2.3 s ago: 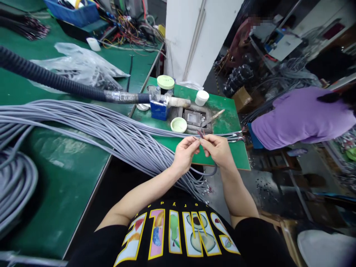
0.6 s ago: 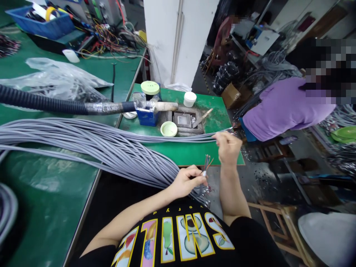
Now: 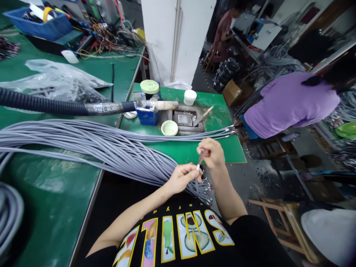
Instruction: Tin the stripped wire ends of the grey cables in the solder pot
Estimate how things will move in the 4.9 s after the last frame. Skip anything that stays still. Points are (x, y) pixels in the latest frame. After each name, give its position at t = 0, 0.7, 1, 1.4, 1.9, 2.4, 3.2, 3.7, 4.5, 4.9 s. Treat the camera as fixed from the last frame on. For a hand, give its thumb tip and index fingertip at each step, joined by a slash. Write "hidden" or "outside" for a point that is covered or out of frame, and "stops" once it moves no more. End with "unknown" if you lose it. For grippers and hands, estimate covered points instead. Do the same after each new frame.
grey cable with stripped wire ends: (197, 171) (192, 175) (187, 178) (182, 174) (187, 170) (195, 167) (171, 160) (179, 166) (180, 165) (173, 158)
left hand: (200, 172)/(203, 176) (196, 175)/(197, 179) (187, 172)/(191, 175) (179, 165)/(184, 167) (188, 165)/(191, 168) (196, 162)/(197, 165) (168, 150)/(172, 160) (177, 159)/(182, 160) (179, 157)/(183, 156) (171, 149)/(176, 151)
right hand: (203, 143)/(207, 149) (193, 151)/(199, 157) (193, 151)/(192, 153) (184, 153)/(181, 155) (194, 153)/(193, 156) (201, 153)/(200, 156) (176, 166)/(166, 166) (181, 148)/(181, 150) (186, 151)/(182, 149) (179, 163)/(171, 160)

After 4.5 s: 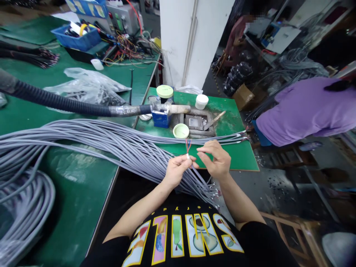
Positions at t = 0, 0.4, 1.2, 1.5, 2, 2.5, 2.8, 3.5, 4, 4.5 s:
grey cable with stripped wire ends: (192, 168) (185, 160) (201, 151) (200, 152) (200, 152) (202, 147) (200, 139) (199, 139) (182, 154) (178, 174)
left hand: (191, 160)/(195, 160) (185, 151)/(189, 154) (171, 148)/(173, 148) (171, 149)/(173, 148) (171, 149)/(174, 148) (169, 149)/(170, 145) (168, 149)/(166, 142) (168, 148)/(168, 142) (181, 153)/(185, 168) (179, 162)/(182, 172)
right hand: (200, 154)/(196, 152) (191, 165)/(184, 162) (191, 120)/(188, 121) (188, 122)/(185, 124) (187, 122)/(185, 124) (200, 112)/(197, 114) (206, 107)/(204, 110) (206, 108)/(203, 111) (188, 164)/(179, 164) (183, 187)/(176, 189)

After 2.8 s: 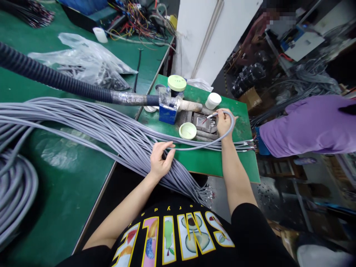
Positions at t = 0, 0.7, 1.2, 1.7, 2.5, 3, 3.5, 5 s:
grey cable with stripped wire ends: (209, 145) (208, 144) (191, 162) (182, 182) (181, 182) (189, 199) (204, 183) (218, 148)
left hand: (173, 150)/(173, 143) (173, 150)/(174, 144) (190, 162)/(191, 176) (186, 171)/(187, 180) (184, 171)/(187, 179) (186, 171)/(190, 177) (210, 176)/(202, 188) (205, 158)/(205, 154)
right hand: (220, 110)/(217, 112) (220, 110)/(216, 113) (196, 174)/(187, 174) (186, 198)/(179, 199) (187, 196)/(178, 196) (193, 192)/(183, 192) (204, 186)/(206, 195) (216, 197)/(216, 203)

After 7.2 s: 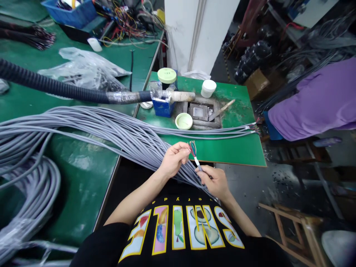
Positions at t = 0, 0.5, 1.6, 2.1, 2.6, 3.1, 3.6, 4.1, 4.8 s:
grey cable with stripped wire ends: (200, 168) (199, 167) (199, 166) (199, 166) (199, 165) (197, 166) (197, 167) (199, 166) (208, 177)
left hand: (191, 150)/(189, 149) (190, 149)/(190, 149) (190, 146)/(188, 150) (191, 146)/(189, 150) (193, 157)/(193, 156) (193, 148)/(192, 149) (195, 152)/(190, 154) (196, 151)/(193, 152) (202, 157)/(197, 160)
right hand: (199, 172)/(194, 171) (197, 172)/(193, 171) (198, 170)/(192, 169) (197, 170)/(192, 169) (197, 168)/(192, 167) (196, 169)/(192, 171) (195, 170)/(191, 170) (198, 168)/(194, 171) (205, 158)/(201, 157)

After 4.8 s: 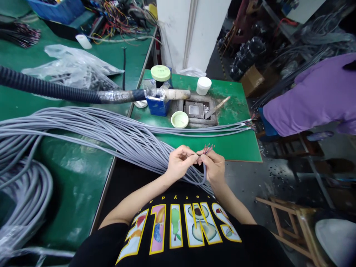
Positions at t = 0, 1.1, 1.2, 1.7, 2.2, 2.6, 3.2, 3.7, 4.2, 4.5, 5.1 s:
grey cable with stripped wire ends: (205, 174) (202, 168) (202, 168) (201, 168) (200, 167) (201, 167) (204, 149) (203, 149) (204, 147) (205, 143) (205, 142)
left hand: (198, 155)/(194, 159) (191, 151)/(188, 153) (190, 151)/(188, 152) (186, 152)/(188, 153) (185, 149)/(185, 148) (183, 149)/(183, 148) (174, 141)/(174, 142) stops
right hand: (201, 156)/(197, 155) (193, 143)/(189, 144) (192, 144)/(189, 146) (193, 144)/(189, 144) (191, 144)/(189, 142) (187, 144)/(188, 146) (183, 117)/(186, 121) (178, 118)/(180, 119) (191, 108)/(192, 109) (201, 105)/(202, 107) (200, 107)/(200, 108)

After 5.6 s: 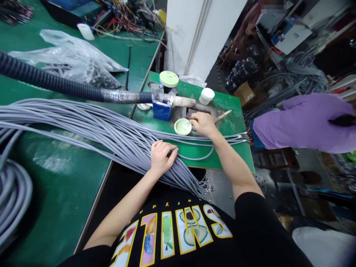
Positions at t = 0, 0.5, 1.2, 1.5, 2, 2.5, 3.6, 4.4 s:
grey cable with stripped wire ends: (206, 156) (202, 158) (208, 150) (208, 150) (208, 149) (222, 173) (218, 163) (206, 169)
left hand: (177, 148)/(177, 149) (177, 149)/(176, 149) (177, 149)/(176, 149) (177, 149)/(177, 149) (177, 149)/(177, 149) (187, 152)/(186, 150) (210, 164)/(214, 163) (203, 157)/(198, 156)
right hand: (191, 120)/(191, 122) (182, 125)/(183, 125) (204, 115)/(205, 116) (203, 116)/(204, 116) (204, 116)/(204, 117) (221, 137)/(219, 142) (222, 165)/(211, 167) (210, 170)/(200, 173)

